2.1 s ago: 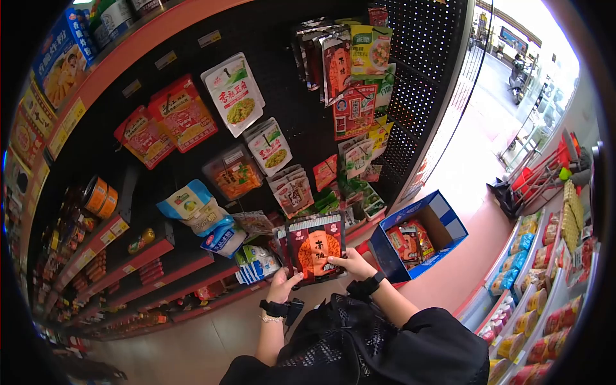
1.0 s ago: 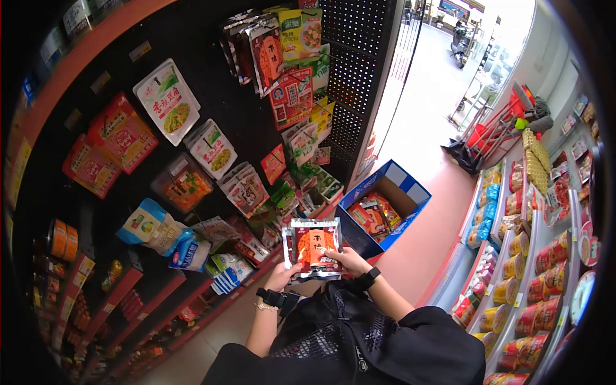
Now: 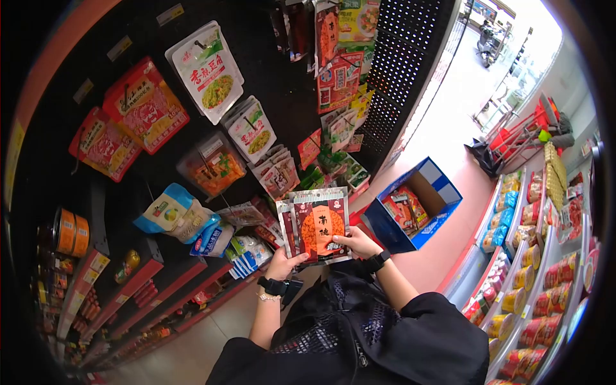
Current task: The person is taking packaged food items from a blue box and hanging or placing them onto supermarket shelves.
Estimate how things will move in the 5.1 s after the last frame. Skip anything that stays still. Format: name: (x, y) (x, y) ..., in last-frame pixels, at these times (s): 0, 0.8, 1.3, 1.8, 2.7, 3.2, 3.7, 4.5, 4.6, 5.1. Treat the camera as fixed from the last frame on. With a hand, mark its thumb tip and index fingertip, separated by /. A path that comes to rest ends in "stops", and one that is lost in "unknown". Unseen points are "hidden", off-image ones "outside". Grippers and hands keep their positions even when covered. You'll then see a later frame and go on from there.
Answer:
dark red and orange seasoning packet: (321, 226) (385, 81) (358, 37) (357, 36) (352, 38) (332, 31) stops
bunch of dark red and orange seasoning packets: (287, 228) (320, 144) (306, 150) (302, 154) (300, 160) (289, 167) (293, 161) (325, 192) (323, 194) (327, 187)
left hand: (304, 251)/(304, 243) (316, 155)/(314, 151) (302, 163)/(297, 156) (297, 167)/(294, 159) (295, 172)/(292, 164) (286, 182)/(282, 173) (290, 175)/(287, 167) (313, 199)/(314, 196) (311, 199)/(311, 195) (303, 196)/(303, 194)
right hand: (334, 237)/(330, 237) (402, 86)/(398, 71) (380, 43)/(374, 34) (381, 40)/(374, 33) (376, 37)/(368, 31) (349, 34)/(346, 30) (355, 47)/(360, 40) (338, 186)/(332, 183) (336, 188)/(330, 184) (340, 178)/(336, 178)

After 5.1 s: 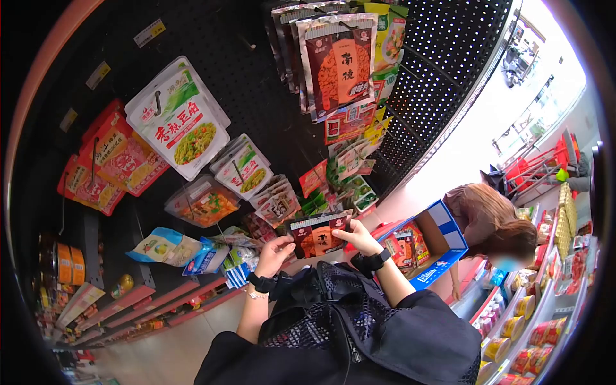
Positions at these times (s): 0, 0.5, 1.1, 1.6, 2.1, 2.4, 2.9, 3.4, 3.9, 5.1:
dark red and orange seasoning packet: (341, 65) (341, 65) (341, 65) (341, 65) (341, 65) (341, 65) (341, 65) (341, 65) (341, 63) (374, 93)
bunch of dark red and orange seasoning packets: (320, 236) (326, 232) (329, 207) (302, 228) (313, 167) (314, 161) (296, 144) (280, 124) stops
left hand: (293, 243)/(294, 239) (296, 238)/(299, 236) (288, 239)/(295, 233) (283, 250)/(284, 245) (310, 197)/(309, 164) (321, 174)/(314, 137) (312, 160)/(304, 125) (308, 155)/(302, 141) (327, 133)/(303, 94) (351, 167)/(334, 127)
right hand: (334, 230)/(330, 226) (340, 227)/(335, 223) (344, 203)/(339, 195) (317, 218)/(313, 213) (337, 153)/(333, 151) (336, 150)/(332, 148) (322, 132)/(317, 131) (322, 131)/(319, 127) (374, 117)/(372, 100) (401, 128)/(397, 105)

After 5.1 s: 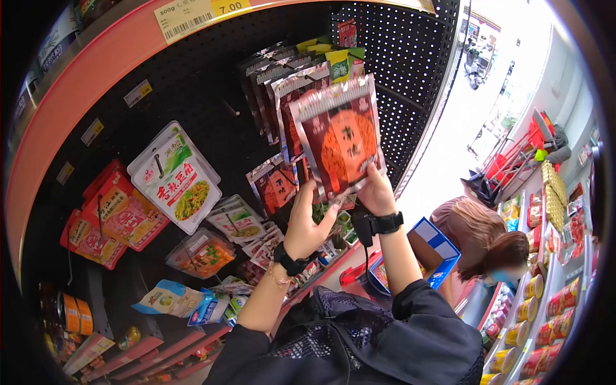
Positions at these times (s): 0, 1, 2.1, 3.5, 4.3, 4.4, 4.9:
dark red and orange seasoning packet: (342, 138) (303, 209) (290, 195) (277, 189) (265, 175) stops
dark red and orange seasoning packet: (294, 101) (294, 101) (294, 101) (294, 101) (294, 101) (294, 101) (316, 111)
left hand: (332, 206)/(313, 173) (284, 208)/(288, 210) (267, 190)/(272, 189) (310, 206)/(296, 181) (301, 203)/(297, 182) (299, 203)/(294, 181) (310, 184)/(295, 158)
right hand: (370, 163)/(364, 143) (322, 195)/(320, 193) (304, 177)/(305, 177) (301, 165)/(284, 169) (284, 170)/(278, 164) (289, 171)/(284, 165) (349, 157)/(338, 149)

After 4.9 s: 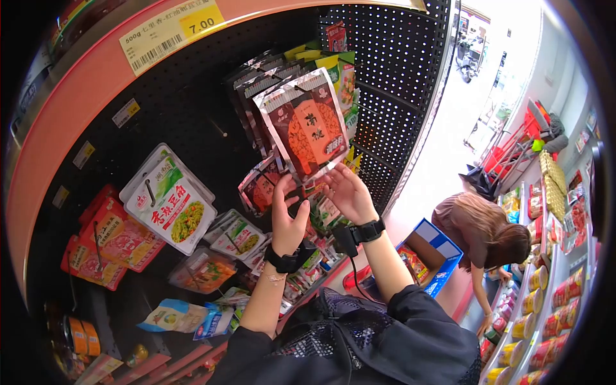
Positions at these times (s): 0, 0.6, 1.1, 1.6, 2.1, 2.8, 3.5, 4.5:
dark red and orange seasoning packet: (307, 127) (322, 137) (325, 137) (338, 165) (318, 216) (301, 220) (271, 195) (272, 192)
left hand: (306, 198)/(289, 172) (317, 190)/(313, 170) (316, 191)/(311, 169) (321, 207)/(321, 203) (309, 233)/(305, 239) (299, 241)/(269, 221) (292, 215)/(278, 187) (361, 286)/(369, 273)
right hand: (345, 167)/(334, 159) (352, 170)/(338, 157) (351, 172)/(339, 159) (357, 197)/(347, 185) (343, 216)/(344, 199) (314, 200)/(311, 195) (284, 177)/(287, 181) (375, 288)/(377, 282)

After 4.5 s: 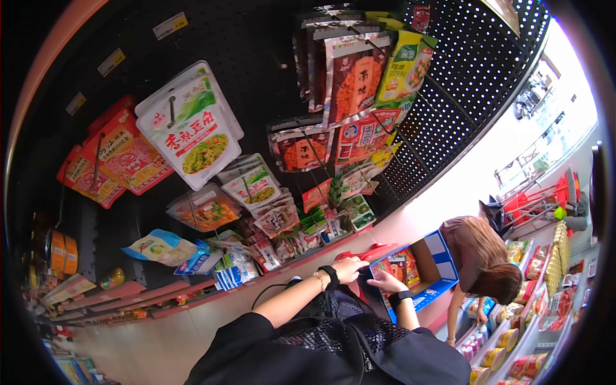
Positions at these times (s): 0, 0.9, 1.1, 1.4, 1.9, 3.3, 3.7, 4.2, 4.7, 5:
dark red and orange seasoning packet: hidden hidden hidden hidden hidden (393, 261) (382, 264) (385, 265) (396, 260) (407, 268)
blue cardboard box: (412, 272) (403, 281) (402, 281) (401, 278) (400, 276) (406, 262) (405, 257) (402, 259) stops
left hand: (354, 273)/(367, 263) (345, 312)/(348, 306) (338, 322)/(339, 316) (335, 320)/(335, 315) (328, 317)/(329, 314) (383, 278)/(379, 276) (381, 275)/(379, 273) (380, 276)/(380, 275) (381, 277)/(380, 276) (395, 277)/(383, 264)
right hand: (366, 279)/(370, 273) (413, 296)/(432, 297) (411, 298)/(428, 297) (411, 298)/(427, 294) (401, 296)/(416, 293) (401, 253)/(399, 257) (384, 264)/(382, 265) (387, 266)/(388, 265) (403, 263)/(405, 262) (421, 257)/(416, 257)

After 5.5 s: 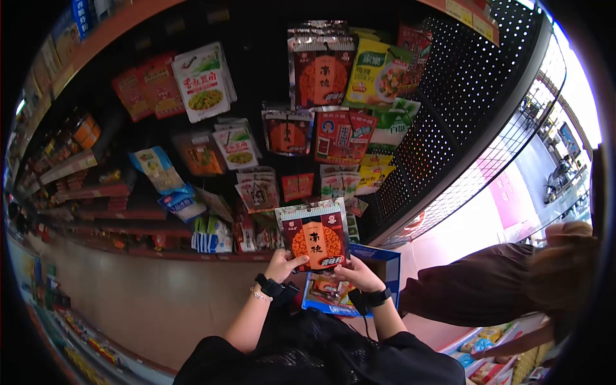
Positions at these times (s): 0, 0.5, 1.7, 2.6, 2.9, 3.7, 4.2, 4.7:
dark red and orange seasoning packet: (314, 236) (283, 189) (284, 156) (288, 139) stops
left hand: (308, 256)/(309, 253) (276, 209)/(278, 205) (275, 169)/(277, 169) (292, 165)/(287, 159) (317, 227)/(319, 218) (323, 290)/(325, 281) (323, 283)/(323, 283) (322, 283)/(321, 281)
right hand: (338, 265)/(334, 257) (303, 224)/(303, 222) (298, 187)/(298, 183) (340, 283)/(341, 284) (357, 303)/(358, 305) (363, 268)/(360, 269) (340, 281)/(341, 284) (336, 279)/(336, 279)

